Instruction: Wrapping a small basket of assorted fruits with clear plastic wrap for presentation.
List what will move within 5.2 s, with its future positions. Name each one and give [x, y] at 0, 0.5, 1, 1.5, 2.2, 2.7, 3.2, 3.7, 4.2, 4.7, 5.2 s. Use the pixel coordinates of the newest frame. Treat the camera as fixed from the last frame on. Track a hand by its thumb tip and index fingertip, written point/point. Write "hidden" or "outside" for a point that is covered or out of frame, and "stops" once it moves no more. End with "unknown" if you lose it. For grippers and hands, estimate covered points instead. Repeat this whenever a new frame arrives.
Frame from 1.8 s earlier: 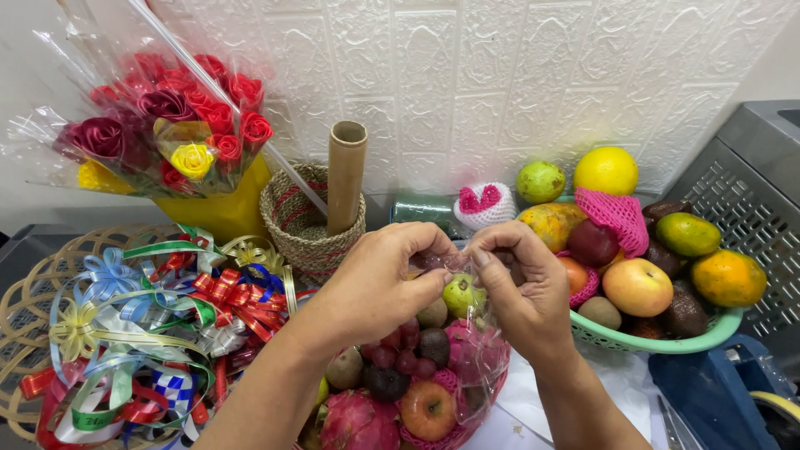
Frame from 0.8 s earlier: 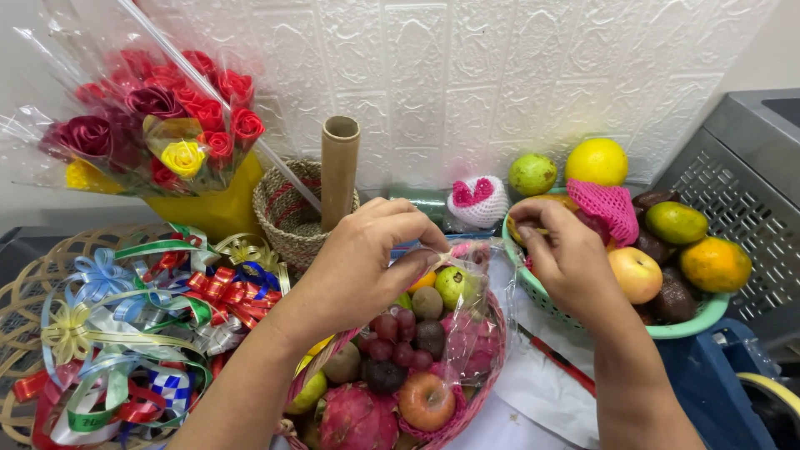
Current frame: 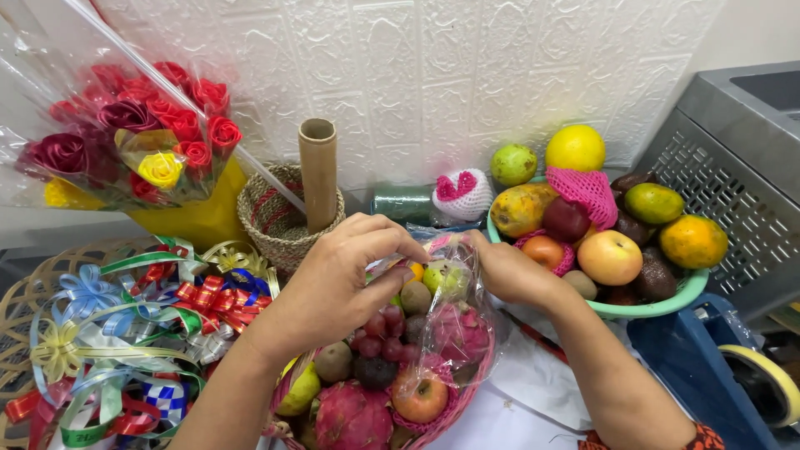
sheet of clear plastic wrap: [455, 312] [444, 322] [442, 335] [445, 340] [439, 343] [438, 343] [436, 343] [432, 345] [411, 354] stops
left hand: [411, 271]/[422, 266] [397, 284]/[413, 277] [393, 298]/[407, 293] [394, 300]/[406, 293] [371, 282]/[392, 290] [359, 280]/[380, 293] [359, 285]/[377, 297] [353, 288]/[378, 302] [350, 307]/[376, 305] stops
right hand: [473, 257]/[463, 249] [460, 273]/[456, 255] [474, 276]/[469, 272] [489, 300]/[484, 293] [487, 299]/[484, 293] [482, 296]/[476, 295] [475, 303]/[478, 300] [501, 311]/[479, 297] [483, 373]/[492, 339] [427, 418]/[430, 412] [445, 444]/[456, 445]

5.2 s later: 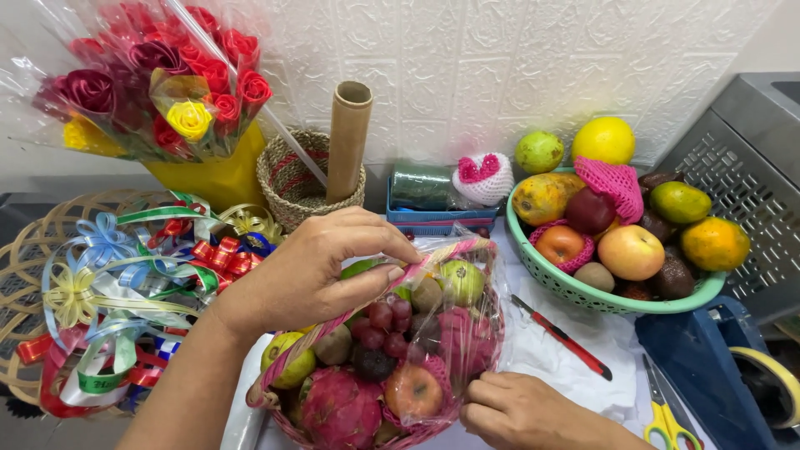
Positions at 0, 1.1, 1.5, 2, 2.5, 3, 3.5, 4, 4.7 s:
sheet of clear plastic wrap: [440, 325] [440, 328] [428, 341] [425, 341] [417, 336] stops
left hand: [399, 271]/[417, 269] [405, 273]/[417, 272] [404, 273]/[416, 271] [395, 271]/[421, 236] [343, 303]/[343, 284] [330, 261]/[324, 260] [310, 267]/[335, 242] [390, 287]/[410, 262] [392, 278]/[397, 273]
right hand: [461, 416]/[471, 418] [487, 347]/[479, 324] [424, 278]/[424, 268] [415, 266]/[415, 263] [415, 266]/[413, 267] [416, 271]/[416, 269] [415, 273]/[414, 268] [414, 273]/[414, 268] [416, 284]/[410, 272]

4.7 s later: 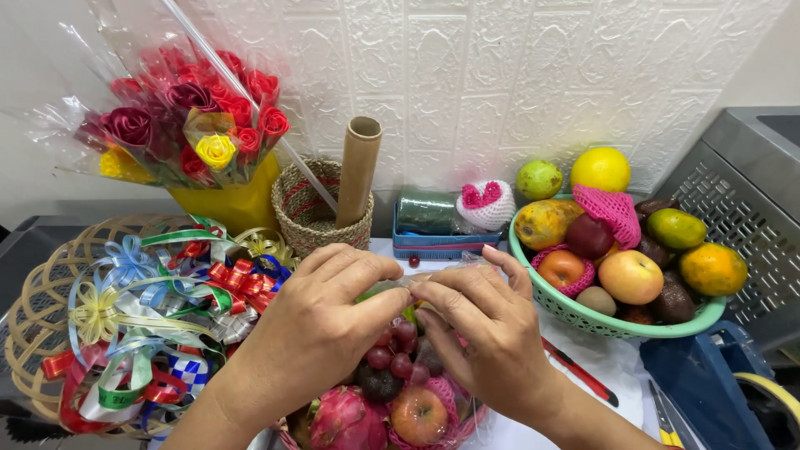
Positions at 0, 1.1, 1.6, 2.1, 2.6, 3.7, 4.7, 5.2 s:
sheet of clear plastic wrap: [416, 354] [411, 360] [405, 361] [412, 358] [426, 356] [434, 355] [427, 350] [427, 352]
left hand: [398, 299]/[403, 295] [394, 322]/[395, 291] [396, 316]/[397, 294] [423, 309]/[410, 282] [410, 299]/[413, 278] [403, 299]/[408, 279] unknown
right hand: [420, 306]/[415, 293] [425, 331]/[402, 311] [422, 317]/[405, 292] [453, 315]/[443, 282] [496, 298]/[493, 260] [544, 334]/[540, 318] [531, 349]/[525, 319] [515, 357]/[515, 313]

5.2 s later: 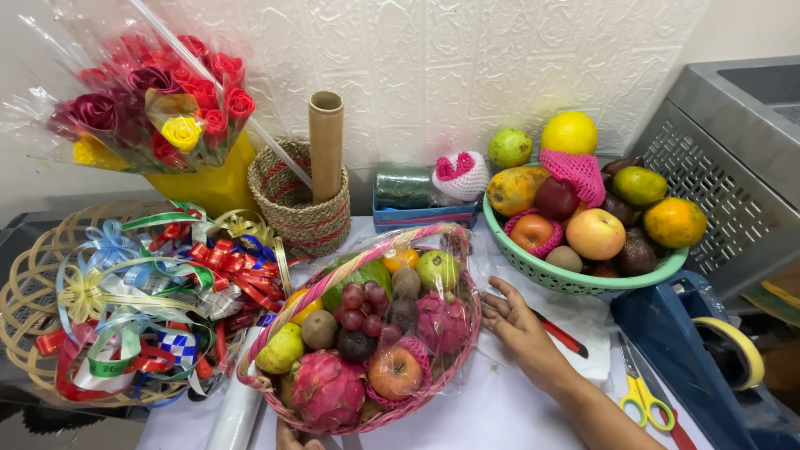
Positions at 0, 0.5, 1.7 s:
pink wicker basket of fruit: [361, 329] [365, 328] [372, 310]
right hand: [488, 319]/[490, 278] [487, 325]/[481, 285] [494, 342]/[481, 307]

